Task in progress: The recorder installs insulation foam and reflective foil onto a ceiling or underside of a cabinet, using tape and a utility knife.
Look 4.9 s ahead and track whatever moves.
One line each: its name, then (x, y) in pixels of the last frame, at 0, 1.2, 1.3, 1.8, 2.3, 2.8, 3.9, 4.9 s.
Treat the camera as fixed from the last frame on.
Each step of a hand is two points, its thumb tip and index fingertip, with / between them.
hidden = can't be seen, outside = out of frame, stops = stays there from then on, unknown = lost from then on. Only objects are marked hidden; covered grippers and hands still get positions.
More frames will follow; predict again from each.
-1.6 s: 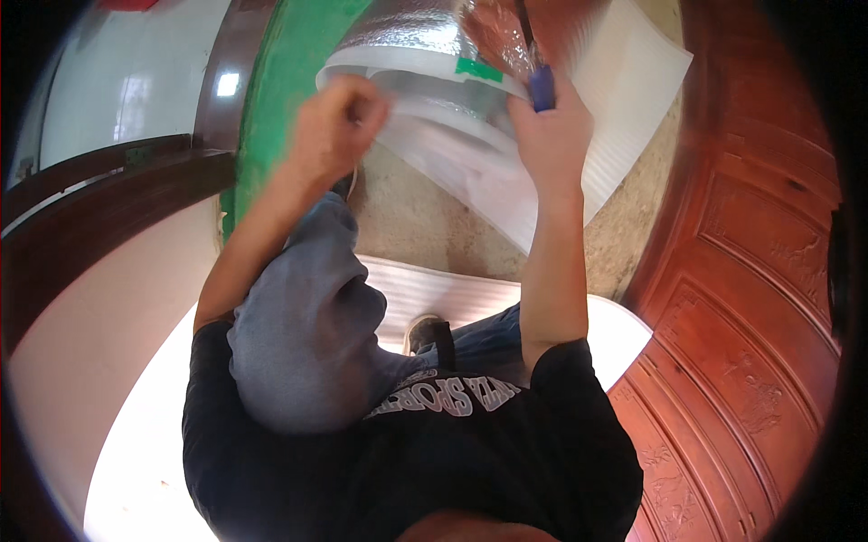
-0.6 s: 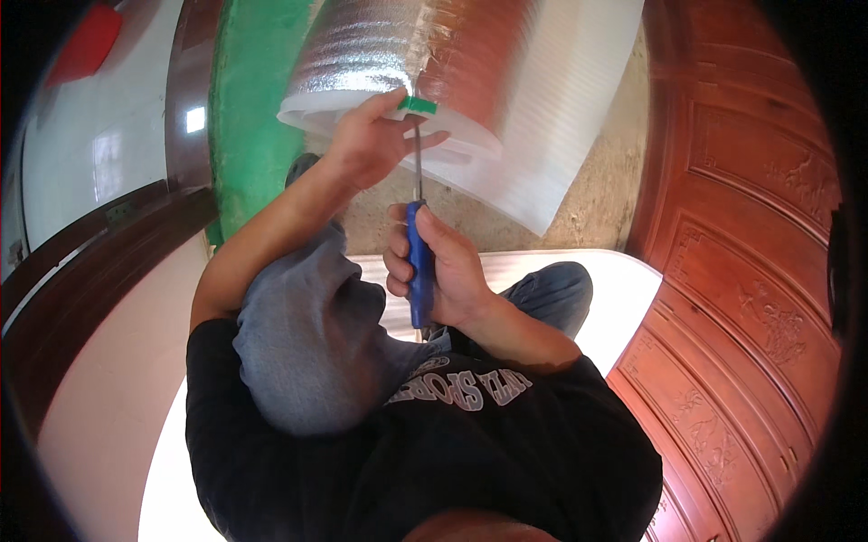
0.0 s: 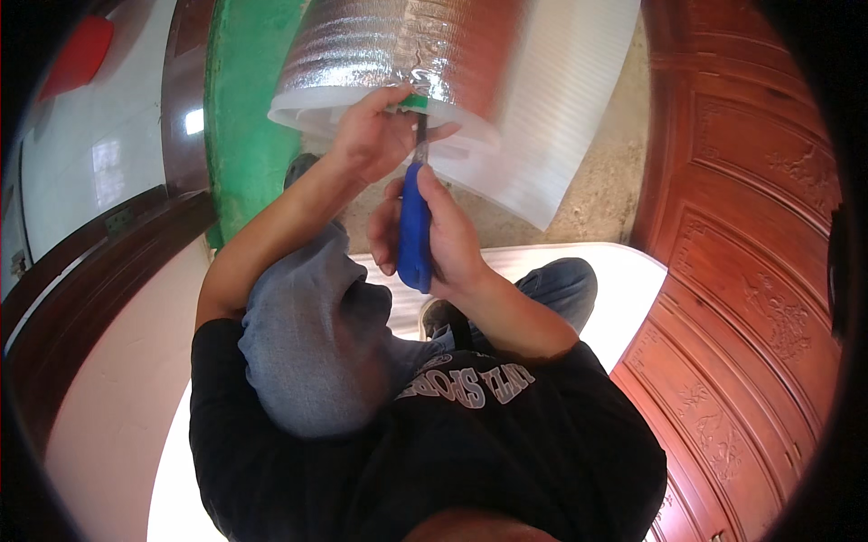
blue utility knife: (415, 217) (411, 192) (415, 185) (419, 200) (429, 147) (453, 23) outside outside
roll of foil-backed foam: (400, 57) (402, 50) (405, 53) (401, 57) (401, 60) (403, 57) (446, 10) (446, 10)
left hand: (408, 84)/(428, 92) (395, 82)/(429, 96) (397, 81)/(434, 97) (388, 77)/(428, 92) (384, 87)/(426, 112) (387, 106)/(404, 101) (370, 130)/(356, 130) (444, 45)/(432, 19)
right hand: (431, 166)/(388, 191) (431, 138)/(391, 165) (434, 135)/(394, 162) (435, 145)/(393, 173) (447, 95)/(406, 125) outside/(434, 8) outside unknown

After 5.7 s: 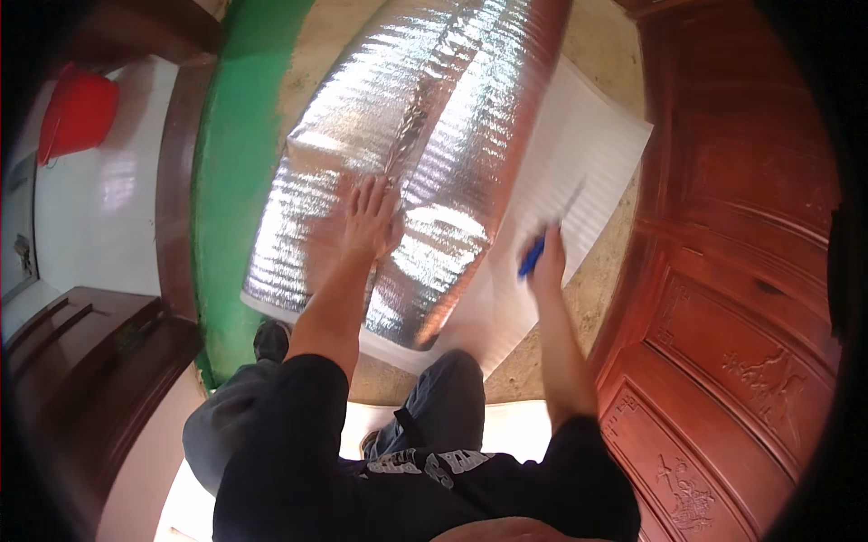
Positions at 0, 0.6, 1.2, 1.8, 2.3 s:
blue utility knife: (538, 248) (474, 412) (489, 435) (509, 426) (482, 468)
foil foam sheet with green tape: (366, 163) (236, 218) (147, 283) (248, 504) (75, 284)
left hand: (394, 216)/(393, 187) (83, 121)/(83, 113) unknown
right hand: (553, 225)/(539, 227) (494, 395)/(485, 392) (504, 427)/(496, 425) (505, 416)/(501, 414) (478, 460)/(473, 463)

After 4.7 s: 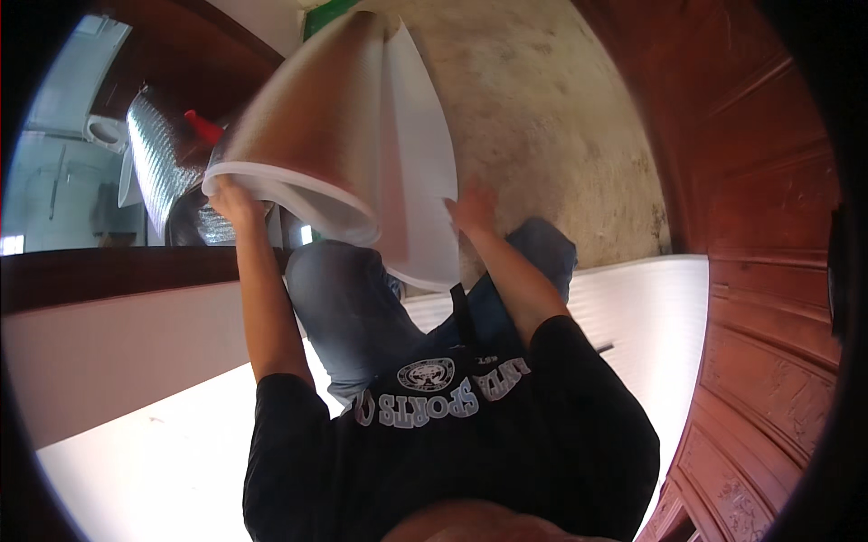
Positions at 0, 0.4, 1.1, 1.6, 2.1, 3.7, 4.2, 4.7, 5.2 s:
roll of foil-backed foam: (312, 135) (317, 134) (315, 156) (314, 148) (313, 154) (371, 92) (359, 91) (353, 101) (368, 74)
left hand: (224, 166)/(228, 160) (234, 209)/(241, 194) (253, 230)/(262, 215) (251, 234)/(261, 216) (262, 241)/(264, 233) (308, 183)/(328, 172) (322, 152)/(330, 146) (316, 170)/(324, 160) (348, 127)/(354, 127)
right hand: (450, 199)/(477, 176) (452, 236)/(471, 238) (472, 254)/(474, 257) (482, 256)/(482, 261) (488, 240)/(492, 241) (677, 194)/(681, 202) (572, 188)/(577, 201) (568, 156)/(572, 157) (554, 122)/(557, 125)

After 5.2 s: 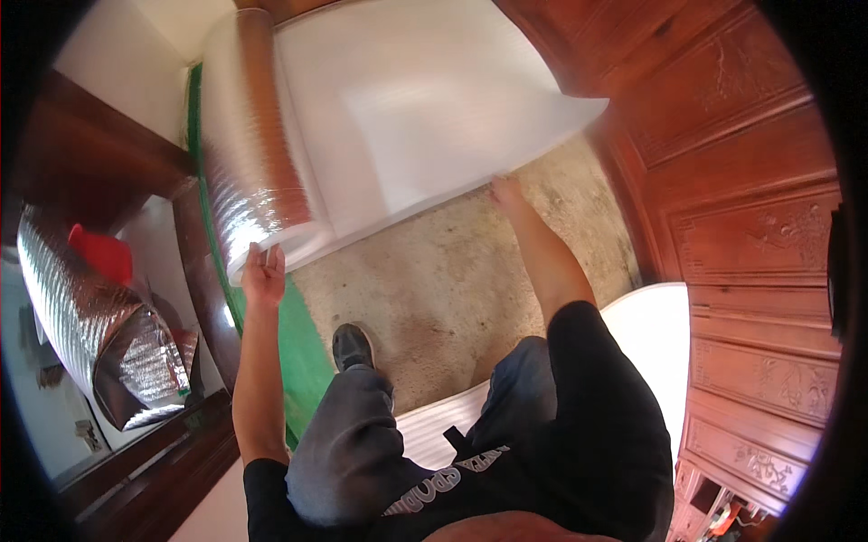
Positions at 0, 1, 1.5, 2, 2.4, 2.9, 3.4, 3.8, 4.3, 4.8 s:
blue utility knife: (596, 407) (596, 407) (586, 402) (585, 322) (341, 223) (195, 198) (215, 231) (210, 271) (169, 273) (192, 280)
roll of foil-backed foam: (255, 149) (287, 179) (253, 195) (250, 169) (243, 180) (251, 203) (232, 211) (241, 218) (263, 219) (265, 219)
left hand: (251, 245)/(258, 241) (246, 272)/(253, 271) (235, 269)/(240, 266) (239, 270)/(245, 267) (239, 287)/(243, 284) (239, 294)/(241, 288) (231, 290)/(234, 284) (237, 268)/(246, 261) (270, 242)/(286, 229) (280, 242)/(289, 233)
right hand: (493, 175)/(494, 176) (571, 399)/(576, 410) (591, 388)/(590, 399) (601, 294)/(606, 291) (436, 197)/(442, 186) (209, 206)/(220, 200) (232, 235)/(238, 219) (274, 256)/(283, 249) (315, 286)/(319, 310) (298, 275)/(308, 301)

